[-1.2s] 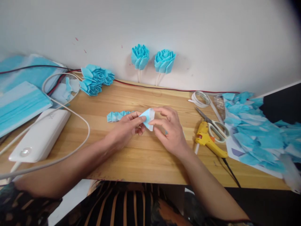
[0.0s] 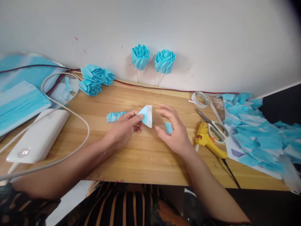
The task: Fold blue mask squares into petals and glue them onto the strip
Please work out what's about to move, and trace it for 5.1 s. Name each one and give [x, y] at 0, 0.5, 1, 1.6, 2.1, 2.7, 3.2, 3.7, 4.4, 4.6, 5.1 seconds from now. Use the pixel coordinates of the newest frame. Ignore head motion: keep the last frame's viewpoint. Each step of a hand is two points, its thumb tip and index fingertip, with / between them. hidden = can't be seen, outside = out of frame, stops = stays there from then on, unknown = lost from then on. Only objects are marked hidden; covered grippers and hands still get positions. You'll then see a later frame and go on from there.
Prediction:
folded blue mask petal: [147, 116] [147, 118] [148, 117] [146, 116] [147, 117] [149, 118] [151, 119] [153, 121] [151, 120] [151, 124] [149, 125]
left hand: [146, 115]/[142, 120] [146, 116]/[144, 121] [147, 117]/[144, 122] [146, 115]/[143, 119] [146, 117]/[145, 120] [148, 119]/[146, 122] [150, 121]/[147, 124] [150, 121]/[150, 127] [151, 127]/[145, 129] [152, 129]/[147, 132] [152, 129]/[147, 131]
right hand: [157, 126]/[154, 112] [154, 127]/[147, 127] [154, 126]/[150, 126] [153, 132]/[149, 124] [152, 127]/[147, 128] [153, 125]/[150, 124] [154, 123]/[158, 106] [154, 125]/[158, 103] [160, 118]/[155, 111] [155, 120]/[153, 118] [157, 124]/[154, 124]

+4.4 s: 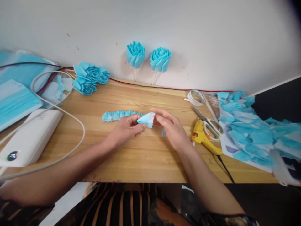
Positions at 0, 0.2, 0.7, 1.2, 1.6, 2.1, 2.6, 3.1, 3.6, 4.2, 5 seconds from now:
folded blue mask petal: [147, 119] [148, 122] [146, 124] [146, 120] [149, 121] [146, 121] [147, 122] [148, 122] [148, 121] [149, 127] [145, 127]
yellow hot glue gun: [202, 136] [202, 136] [202, 136] [202, 136] [202, 135] [216, 144] [187, 143] [185, 145] [204, 136] [206, 138] [206, 138]
left hand: [148, 125]/[142, 128] [149, 128]/[144, 131] [149, 128]/[144, 130] [148, 126]/[141, 131] [150, 127]/[143, 132] [148, 125]/[141, 130] [148, 127]/[141, 131] [149, 127]/[142, 131] [148, 126]/[141, 131] [150, 131]/[142, 134] [148, 129]/[142, 133]
right hand: [156, 117]/[151, 110] [152, 119]/[149, 117] [154, 122]/[151, 122] [204, 121]/[201, 108] [208, 147]/[201, 132] [212, 146]/[204, 127] [180, 143]/[173, 124] [176, 147]/[173, 126] [209, 139]/[206, 125] [155, 122]/[154, 124] [158, 131]/[147, 126]

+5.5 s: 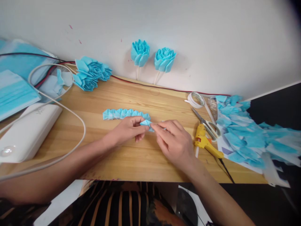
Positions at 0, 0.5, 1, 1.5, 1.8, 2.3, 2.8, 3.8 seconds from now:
left hand: [150, 128]/[144, 132] [153, 123]/[146, 132] [149, 123]/[143, 130] [150, 125]/[144, 131] [148, 117]/[145, 128] [148, 118]/[144, 126] [152, 124]/[146, 126] [153, 123]/[147, 128]
right hand: [161, 131]/[150, 125] [161, 130]/[153, 123] [167, 126]/[161, 115] [153, 127]/[148, 111] [155, 125]/[150, 109] [153, 128]/[147, 112] [153, 123]/[150, 108] [157, 122]/[155, 106]

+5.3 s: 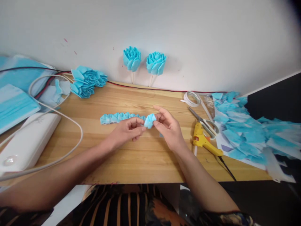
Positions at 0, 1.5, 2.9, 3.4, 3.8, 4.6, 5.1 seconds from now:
folded blue mask petal: [150, 121] [153, 119] [150, 123] [144, 130] [140, 129] [139, 125] [136, 124]
left hand: [147, 129]/[145, 128] [140, 117]/[137, 122] [138, 116]/[126, 129] [144, 122]/[144, 128] [141, 121]/[140, 127] [139, 116]/[136, 124] [136, 114]/[135, 121]
right hand: [153, 121]/[153, 107] [157, 120]/[156, 104] [153, 123]/[151, 108] [148, 130]/[146, 109] [160, 132]/[157, 115] [200, 141]/[197, 129] [211, 150]/[205, 131]

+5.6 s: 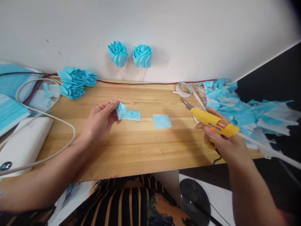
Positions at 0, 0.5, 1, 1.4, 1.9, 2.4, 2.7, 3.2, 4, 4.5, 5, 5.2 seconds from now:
folded blue mask petal: [121, 111] [123, 113] [122, 113] [122, 113] [122, 113] [121, 113] [128, 120] [131, 122] [142, 115] stops
yellow hot glue gun: [181, 123] [162, 119] [158, 118] [159, 117] [158, 116] [155, 121] [179, 116] [176, 110] stops
left hand: [120, 101]/[122, 108] [123, 103]/[123, 110] [123, 103]/[123, 111] [123, 103]/[123, 111] [123, 103]/[123, 111] [123, 104]/[123, 112] [130, 109]/[130, 117] [135, 114]/[135, 121] [127, 107]/[125, 114] [146, 136]/[132, 144] [140, 136]/[140, 138] [139, 133]/[137, 135]

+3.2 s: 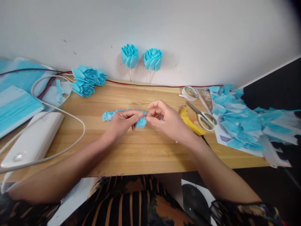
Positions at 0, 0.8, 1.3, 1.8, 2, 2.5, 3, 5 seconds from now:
folded blue mask petal: [141, 122] [150, 116] [148, 115] [148, 115] [148, 116] [148, 116] [151, 109] [142, 125]
strip of blue petals: [118, 112] [118, 112] [118, 112] [118, 112] [118, 112] [127, 112] [131, 108] [119, 119]
left hand: [144, 114]/[144, 121] [137, 107]/[134, 113] [154, 136]/[140, 143] [147, 136]/[146, 138] [146, 133]/[143, 135] [144, 130]/[142, 133] [144, 130]/[142, 133] unknown
right hand: [146, 118]/[148, 110] [153, 113]/[156, 105] [151, 112]/[151, 106] [151, 112]/[150, 106] [151, 112]/[150, 106] [151, 112]/[149, 106] [155, 107]/[151, 97] [146, 121]/[140, 108]

